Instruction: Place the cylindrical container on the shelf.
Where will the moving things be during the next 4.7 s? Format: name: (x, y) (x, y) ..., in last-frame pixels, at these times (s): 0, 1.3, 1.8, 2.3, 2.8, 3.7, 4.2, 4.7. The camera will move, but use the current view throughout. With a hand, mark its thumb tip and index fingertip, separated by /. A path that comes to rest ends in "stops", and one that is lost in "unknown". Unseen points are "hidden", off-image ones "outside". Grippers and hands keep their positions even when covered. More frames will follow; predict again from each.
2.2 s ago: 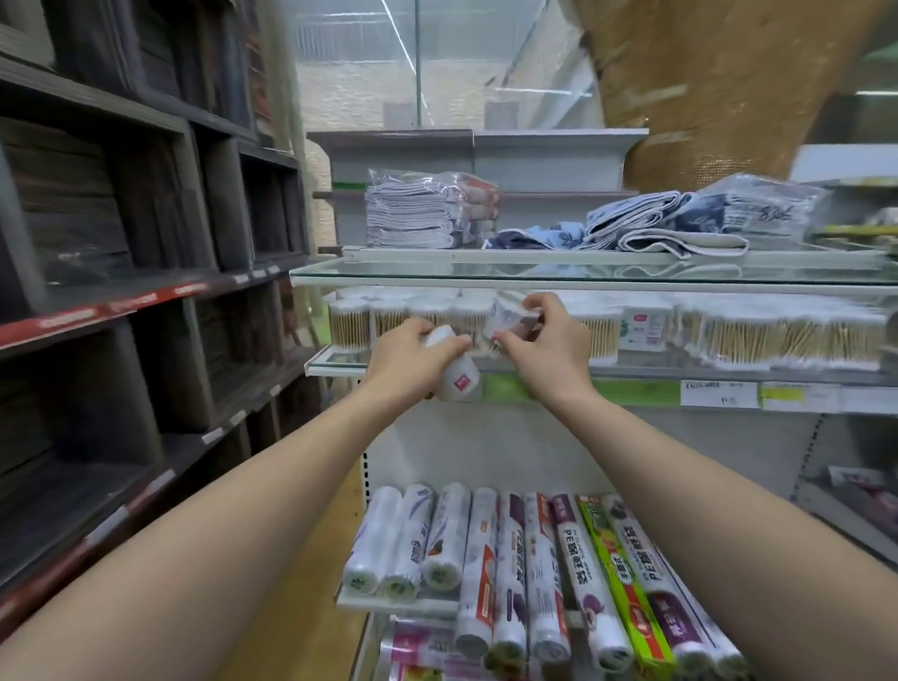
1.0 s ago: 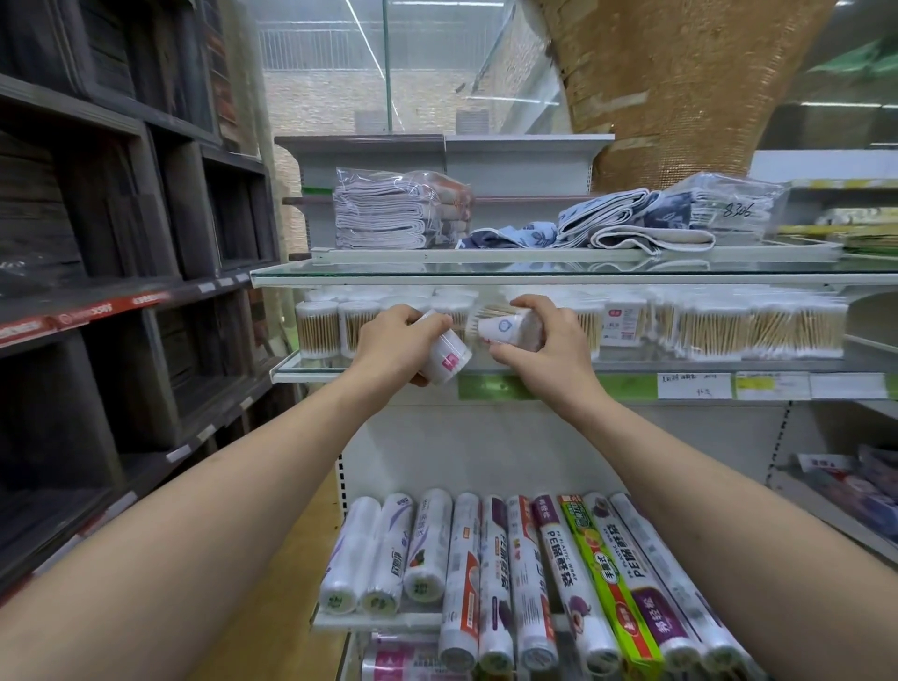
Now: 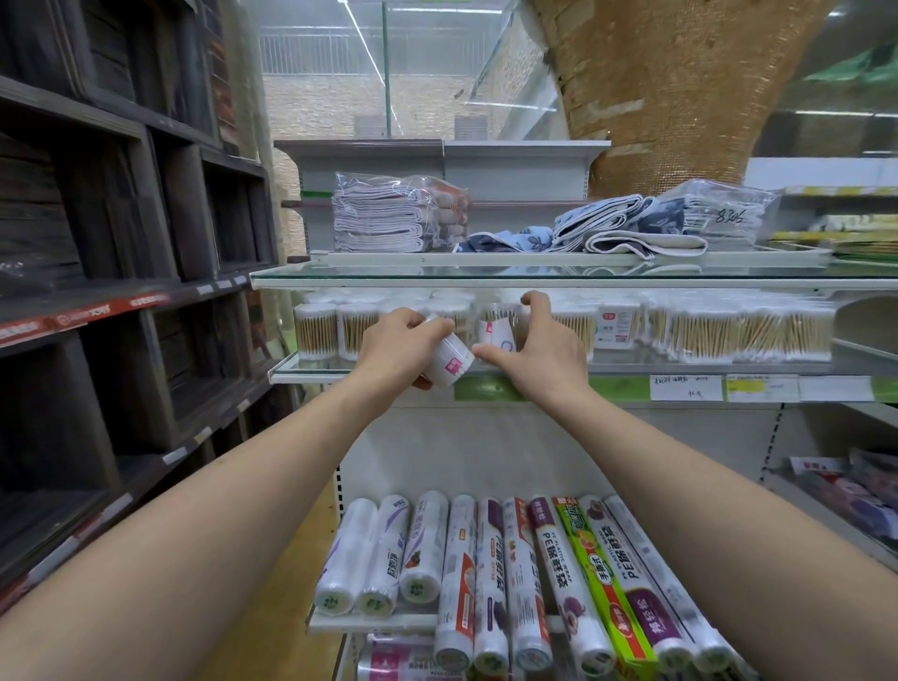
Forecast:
round cotton swab tub with pink logo: (445, 355) (440, 355) (443, 355) (438, 354) (440, 355) (432, 348) (481, 346) (575, 358)
left hand: (449, 322)/(438, 328) (439, 321)/(435, 332) (448, 322)/(444, 332) (439, 318)/(436, 332) (439, 319)/(437, 333) (432, 314)/(429, 330) (489, 309)/(479, 324) (580, 321)/(572, 333)
right hand: (474, 343)/(522, 305) (497, 334)/(511, 303) (480, 342)/(514, 312) (479, 358)/(507, 293) (494, 336)/(492, 296) (498, 329)/(491, 306) (586, 330)/(588, 310) (666, 341)/(669, 321)

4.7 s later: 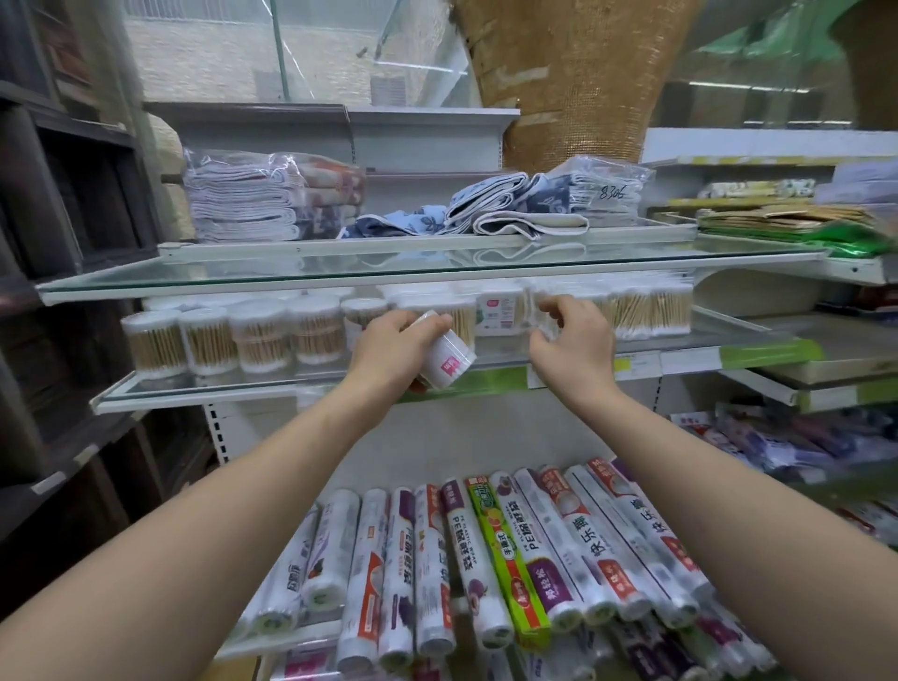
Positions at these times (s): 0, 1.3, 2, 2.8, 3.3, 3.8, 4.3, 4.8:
round cotton swab tub with pink logo: (445, 355) (437, 359) (439, 362) (420, 359) (321, 373) (233, 385) (243, 385) (226, 400)
left hand: (446, 317)/(442, 329) (433, 327)/(432, 339) (445, 338)/(432, 339) (419, 339)/(411, 342) (316, 343)/(314, 351) (224, 349)/(225, 359) (232, 348)/(238, 361) (216, 360)/(221, 375)
right hand: (537, 329)/(540, 308) (436, 336)/(463, 300) (436, 333)/(460, 301) (469, 329)/(498, 288) (378, 342)/(377, 320) (340, 328)/(357, 296) (345, 331)/(370, 294) (257, 333)/(270, 307)

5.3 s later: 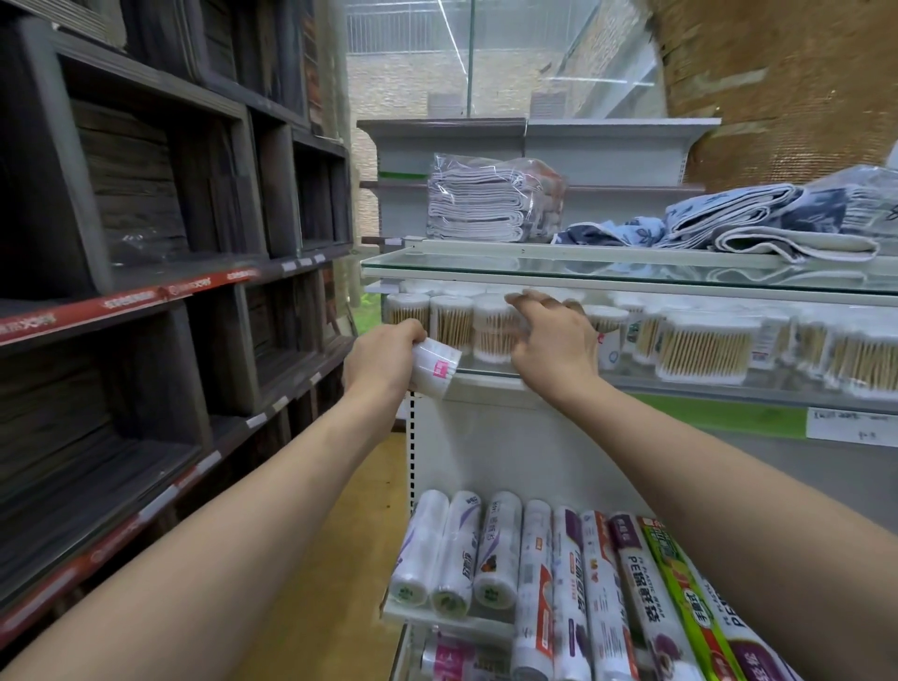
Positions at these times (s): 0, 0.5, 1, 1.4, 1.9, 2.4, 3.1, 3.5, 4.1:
round cotton swab tub with pink logo: (432, 368) (416, 366) (359, 365) (350, 356) (339, 334) (346, 336) (381, 335) (396, 333) (399, 333)
left hand: (422, 326)/(426, 344) (405, 330)/(411, 346) (346, 331)/(354, 346) (336, 322)/(342, 335) (328, 304)/(330, 316) (336, 305)/(339, 316) (374, 295)/(376, 307) (398, 315)/(393, 300) (410, 324)/(390, 292)
right hand: (521, 333)/(512, 291) (480, 324)/(502, 293) (423, 321)/(422, 290) (414, 325)/(405, 294) (392, 298)/(413, 291) (388, 294)/(416, 287) (415, 334)/(423, 312) (477, 327)/(478, 322) (485, 332)/(487, 325)

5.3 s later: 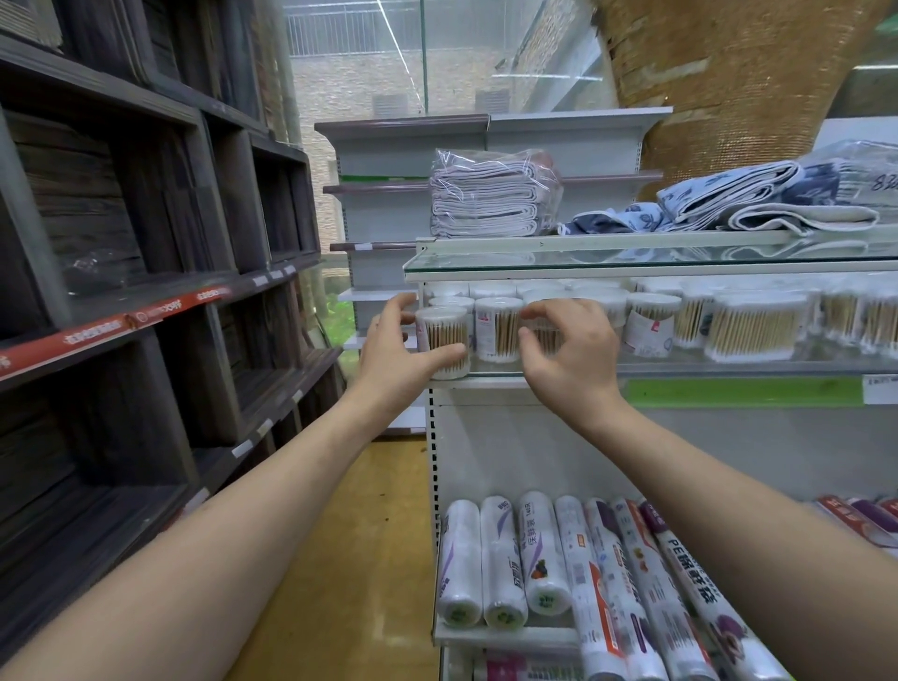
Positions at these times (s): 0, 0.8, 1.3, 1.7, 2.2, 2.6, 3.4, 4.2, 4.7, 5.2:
round cotton swab tub with white lid: (498, 329) (498, 329) (495, 332) (495, 330) (492, 328) (495, 330) (524, 335) (504, 337) (494, 336) (492, 329)
left hand: (461, 347)/(417, 294) (452, 341)/(410, 291) (441, 327)/(402, 286) (453, 328)/(413, 286) (451, 336)/(416, 294) (446, 308)/(426, 294) (441, 297)/(427, 296) (427, 300)/(403, 289) (424, 291)/(416, 291) (415, 284)/(418, 291)
right hand: (529, 331)/(524, 317) (536, 325)/(535, 302) (498, 316)/(485, 293) (488, 320)/(491, 299) (507, 325)/(490, 285) (501, 328)/(498, 300) (525, 361)/(548, 323) (500, 358)/(514, 310) (494, 337)/(506, 305) (500, 326)/(508, 282)

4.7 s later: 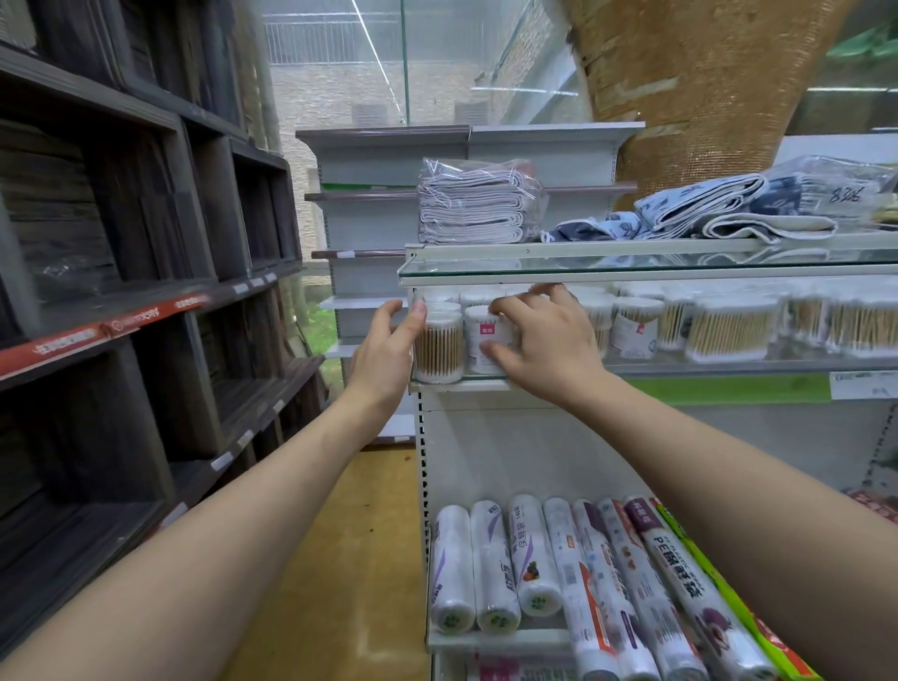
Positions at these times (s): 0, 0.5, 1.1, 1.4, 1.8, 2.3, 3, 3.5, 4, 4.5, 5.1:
left hand: (421, 295)/(408, 296) (411, 289)/(411, 296) (403, 289)/(394, 293) (396, 293)/(386, 294) (395, 297)/(387, 299) (397, 296)/(388, 300) (404, 286)/(395, 291) (439, 304)/(411, 289) (492, 322)/(474, 299) (532, 338)/(530, 321) (549, 352)/(546, 333)
right hand: (487, 340)/(498, 310) (492, 330)/(499, 287) (534, 348)/(540, 292) (552, 353)/(553, 297) (540, 351)/(548, 308) (528, 336)/(539, 305) (535, 331)/(534, 295) (587, 330)/(578, 291) (607, 333)/(587, 286) (610, 326)/(578, 287) (657, 319)/(637, 297)

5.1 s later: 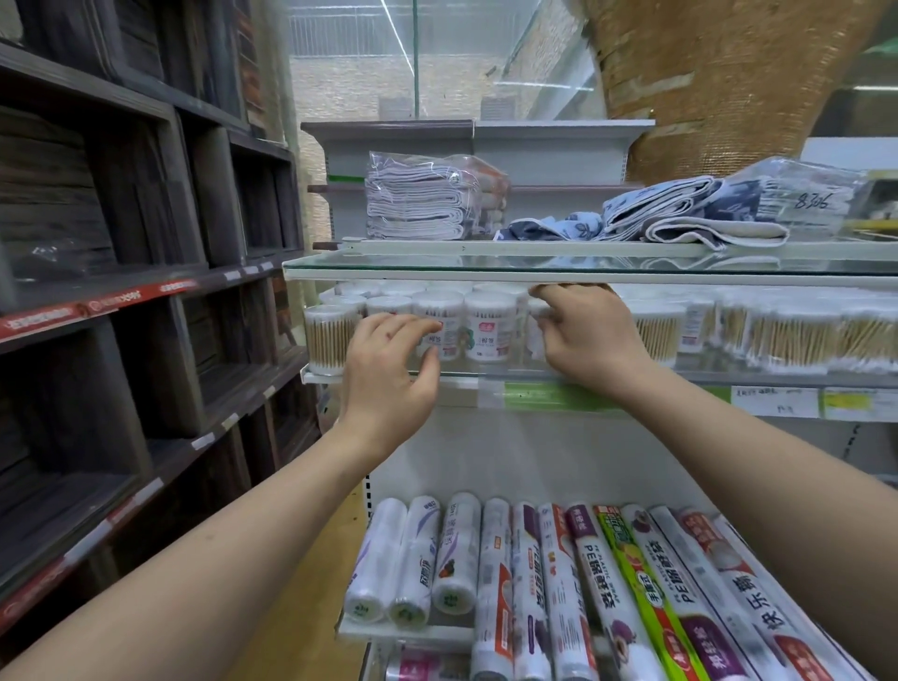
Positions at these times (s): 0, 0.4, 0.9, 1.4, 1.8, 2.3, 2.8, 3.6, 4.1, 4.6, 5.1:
small toothpick jar with white label: (537, 330) (544, 327) (546, 331) (548, 335) (526, 323) (446, 354) (428, 344) (431, 350) (408, 366) (414, 381) (421, 346)
left hand: (429, 349)/(433, 331) (468, 337)/(475, 305) (492, 319)/(492, 284) (487, 333)/(490, 299) (488, 347)/(469, 303) (473, 384)/(444, 331) (460, 368)/(414, 316) (470, 372)/(409, 316) (443, 392)/(403, 341) (438, 418)/(390, 337) (364, 359)/(336, 324)
right hand: (551, 322)/(537, 298) (562, 330)/(562, 296) (562, 326)/(557, 305) (559, 332)/(554, 309) (547, 339)/(544, 301) (516, 341)/(516, 309) (516, 284)/(502, 293) (476, 337)/(499, 321) (453, 322)/(474, 297) (428, 360)/(430, 344) (412, 325)/(432, 308)

